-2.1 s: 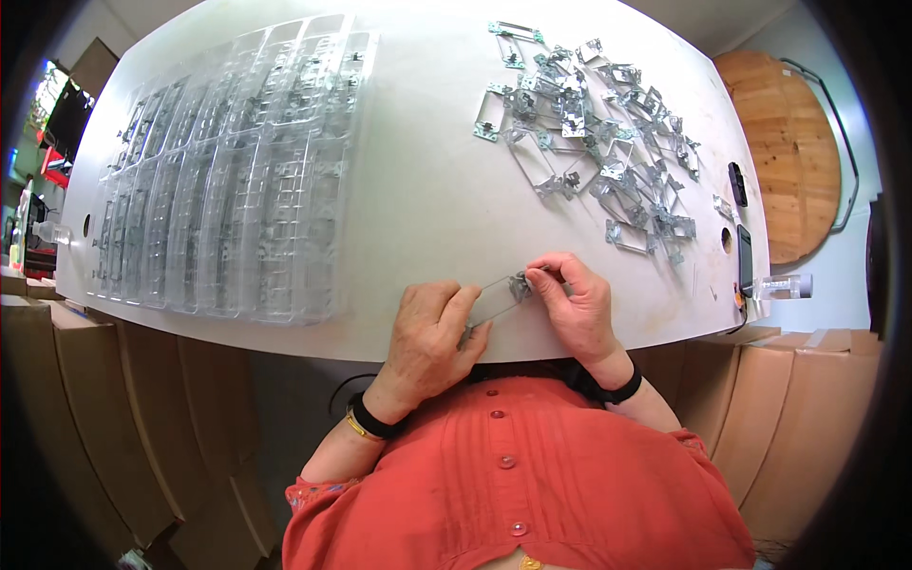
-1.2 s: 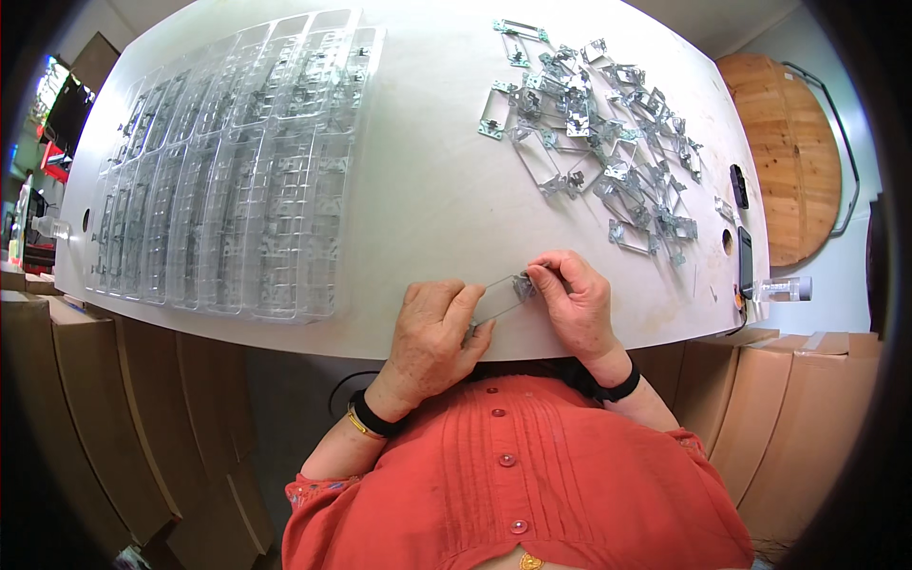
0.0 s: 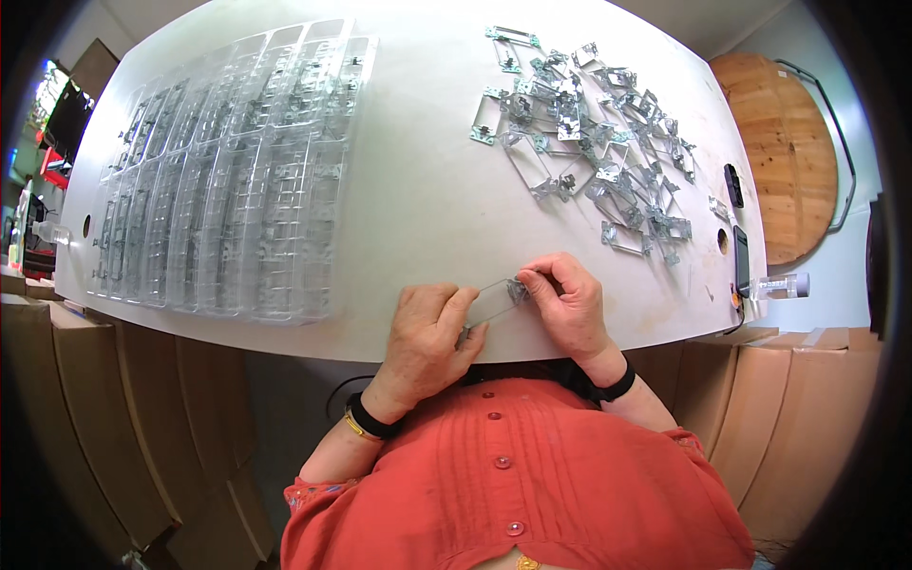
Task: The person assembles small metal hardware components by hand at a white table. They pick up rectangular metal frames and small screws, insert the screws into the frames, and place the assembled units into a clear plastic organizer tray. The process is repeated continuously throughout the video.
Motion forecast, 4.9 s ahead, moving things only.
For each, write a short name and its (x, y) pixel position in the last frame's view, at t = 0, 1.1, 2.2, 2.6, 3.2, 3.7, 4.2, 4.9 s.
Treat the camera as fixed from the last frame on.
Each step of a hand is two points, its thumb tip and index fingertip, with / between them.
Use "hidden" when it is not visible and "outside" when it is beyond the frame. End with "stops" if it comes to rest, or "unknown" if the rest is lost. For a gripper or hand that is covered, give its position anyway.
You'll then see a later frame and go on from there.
rectangular metal frame: (490, 308) hidden (488, 302) (487, 303) (490, 289) (485, 276) (486, 282) (502, 308)
small screw: (517, 276) (524, 285) (522, 287) (520, 288) (516, 299) (505, 316) (516, 295) (545, 277)
right hand: (524, 274)/(529, 273) (531, 286)/(534, 281) (531, 287)/(532, 282) (527, 286)/(537, 286) (523, 302)/(530, 302) (514, 322)/(514, 312) (527, 304)/(522, 291) (551, 279)/(555, 272)

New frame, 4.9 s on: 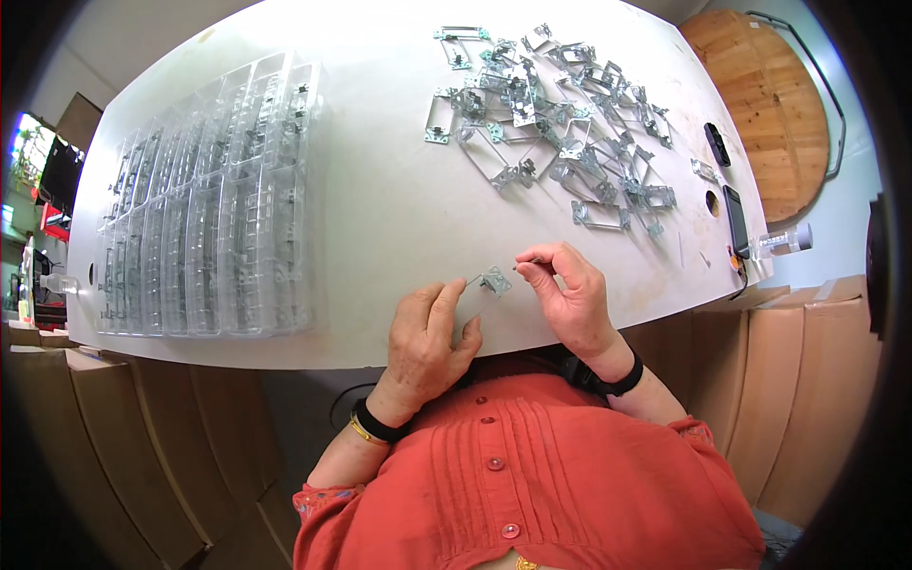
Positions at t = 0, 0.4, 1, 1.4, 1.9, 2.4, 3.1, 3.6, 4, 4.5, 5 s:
small screw: (514, 266) (498, 270) (497, 272) (494, 271) (495, 270) (506, 275) (501, 282) (499, 282) (498, 283) (498, 278) (507, 299)
left hand: (467, 318)/(459, 279) (472, 324)/(460, 280) (474, 323)/(464, 283) (475, 323)/(464, 284) (475, 324)/(463, 284) (469, 322)/(461, 288) (469, 320)/(461, 288) (469, 320)/(460, 288) (469, 320)/(461, 288) (468, 321)/(460, 289) (487, 310)/(472, 265)
right hand: (522, 267)/(524, 259) (504, 267)/(509, 261) (501, 269)/(510, 265) (499, 269)/(509, 265) (502, 271)/(501, 263) (513, 275)/(513, 267) (507, 282)/(517, 276) (507, 283)/(513, 278) (502, 284)/(511, 281) (499, 281)/(515, 275) (512, 296)/(521, 291)

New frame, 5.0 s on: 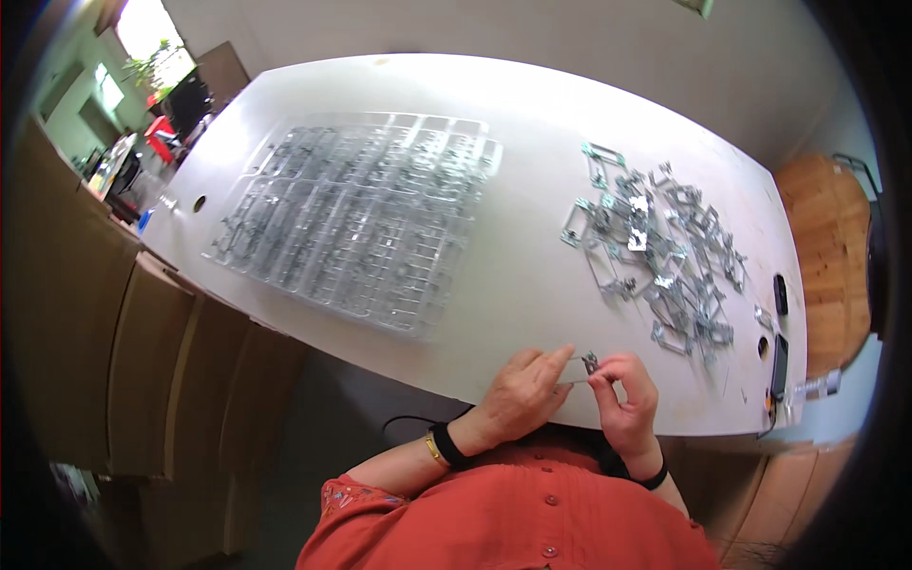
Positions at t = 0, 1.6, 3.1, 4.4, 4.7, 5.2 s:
rectangular metal frame: (573, 370) (523, 353) stops
small screw: (587, 379) (582, 367) (562, 356) (563, 353) (566, 356) (559, 370)
left hand: (564, 386)/(571, 344) (525, 357)/(514, 335) (505, 357)/(501, 340) stops
right hand: (591, 378)/(600, 375) (589, 373)/(590, 360) (567, 358)/(573, 352) (571, 355)/(574, 352) (574, 358)/(577, 353) (566, 372)/(569, 367)

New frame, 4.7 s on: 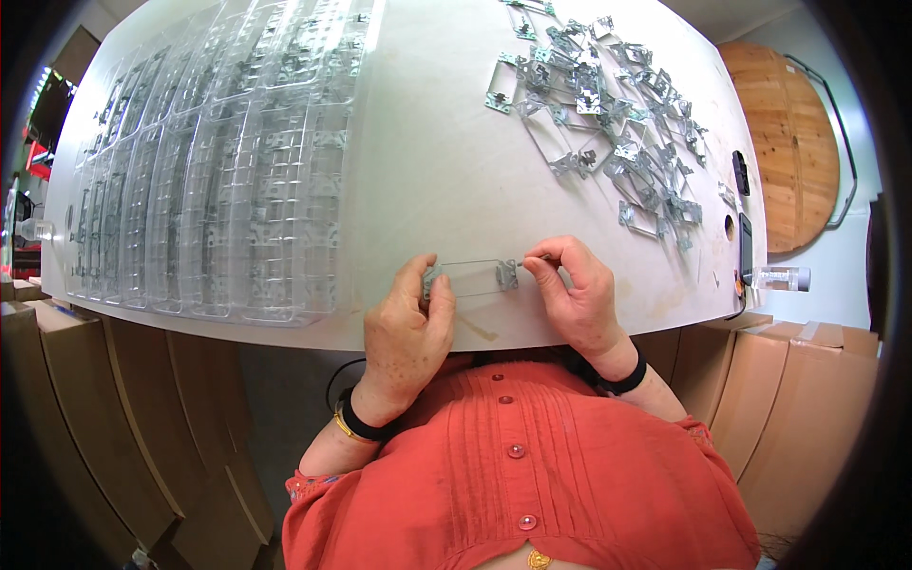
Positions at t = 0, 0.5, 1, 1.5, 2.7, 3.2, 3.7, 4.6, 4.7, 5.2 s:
rectangular metal frame: (470, 278) (468, 275) (470, 275) (479, 269) (490, 306) (496, 294) (420, 295) (111, 227) (116, 227) (123, 226)
small screw: (520, 262) (515, 281) (515, 280) (537, 277) (589, 264) (591, 257) (585, 246) (559, 240) stops
left hand: (441, 278)/(430, 257) (443, 275)/(430, 255) (443, 279)/(432, 258) (453, 281)/(455, 262) (453, 294)/(456, 276) (464, 292)/(462, 281) (359, 350)/(331, 338) (115, 252)/(107, 255) (121, 248)/(112, 252) (129, 245)/(120, 251)
right hand: (531, 263)/(535, 256) (524, 282)/(527, 276) (525, 280)/(538, 281) (548, 271)/(554, 272) (600, 260)/(607, 258) (603, 250)/(606, 255) (596, 241)/(603, 244) (568, 231)/(572, 236) stops

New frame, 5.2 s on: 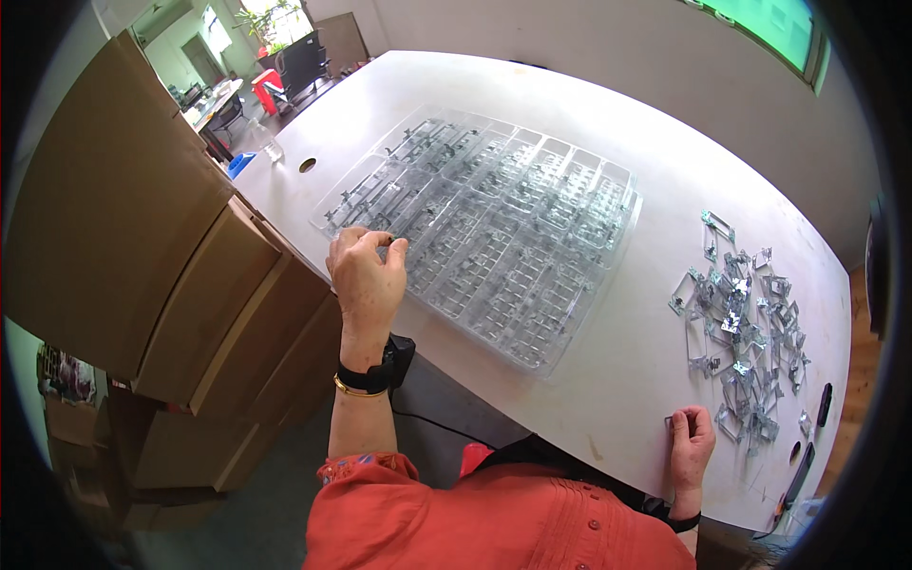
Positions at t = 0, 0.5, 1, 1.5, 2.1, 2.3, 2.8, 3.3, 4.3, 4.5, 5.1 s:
small screw: (668, 418) (668, 417) (667, 417) (665, 420) (656, 435) (682, 447) (757, 462) (750, 470) stops
rectangular metal frame: (718, 225) (718, 225) (718, 225) (718, 225) (718, 225) (718, 225) (718, 225) (718, 225) (716, 224) (717, 226) (718, 258)
left hand: (399, 242)/(386, 239) (381, 247)/(392, 238) (379, 256)/(389, 249) (374, 254)/(382, 240) (615, 418)/(629, 407) (659, 431)/(674, 410) (725, 342)/(733, 308) (712, 326)/(719, 312) (722, 254)/(710, 216) (727, 258)/(710, 224) (751, 324)/(745, 300)
right hand: (679, 412)/(679, 417) (678, 413)/(678, 417) (676, 414)/(678, 417) (675, 415)/(675, 418) (662, 433)/(666, 432) (687, 446)/(690, 447) (762, 463)/(759, 466) (755, 470)/(754, 472) stops

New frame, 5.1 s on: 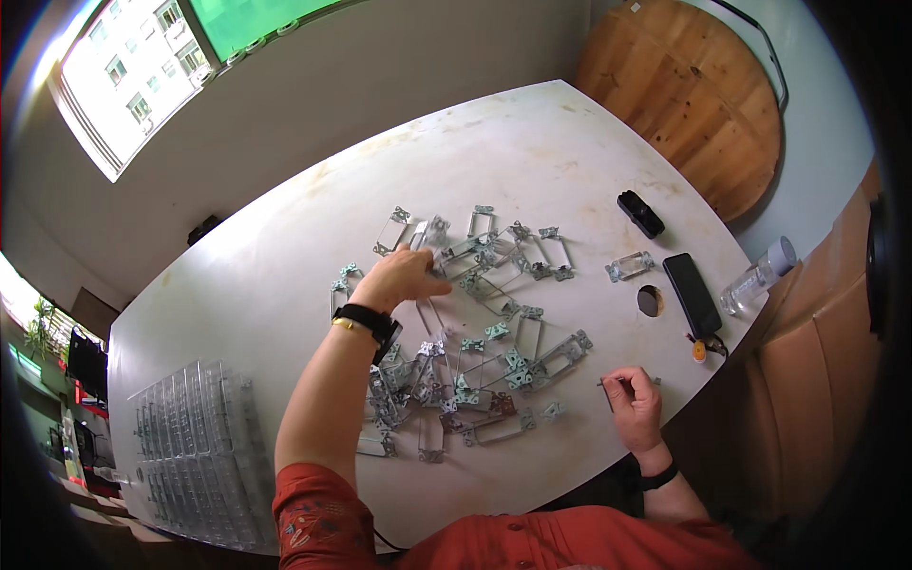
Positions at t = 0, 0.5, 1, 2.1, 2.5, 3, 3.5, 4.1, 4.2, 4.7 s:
small screw: (600, 383) (598, 382) (600, 384) (593, 384) (593, 385) (594, 385) (599, 378) (603, 370) (604, 368) (566, 390)
rectangular metal frame: (556, 252) (556, 252) (556, 252) (556, 252) (555, 245) (588, 231) stops
rectangular metal frame: (392, 231) (392, 231) (389, 230) (410, 249) (410, 249) (410, 249) hidden hidden hidden hidden
rectangular metal frame: (426, 239) (397, 281) hidden hidden hidden hidden hidden hidden hidden hidden
rectangular metal frame: (480, 225) (480, 225) (458, 245) (450, 246) (450, 246) (450, 246) (450, 246) (450, 246) (450, 246) hidden
rectangular metal frame: (372, 445) hidden hidden hidden hidden hidden hidden (358, 453) (359, 458) (357, 467)
left hand: (445, 289)/(428, 270) (536, 292)/(528, 248) (454, 250)/(439, 237) (555, 292)/(542, 281) (554, 270)/(556, 261) (547, 253)/(553, 237) (494, 280)/(491, 258) (409, 467)/(395, 438) (418, 470)/(406, 443) (425, 483)/(408, 450)
right hand: (608, 381)/(611, 381) (605, 379)/(609, 379) (606, 380)/(609, 380) (599, 384)/(603, 380) (599, 384)/(605, 382) (597, 384)/(604, 381) (606, 373)/(608, 373) (609, 365)/(612, 365) (612, 364)/(614, 364) (574, 390)/(577, 391)

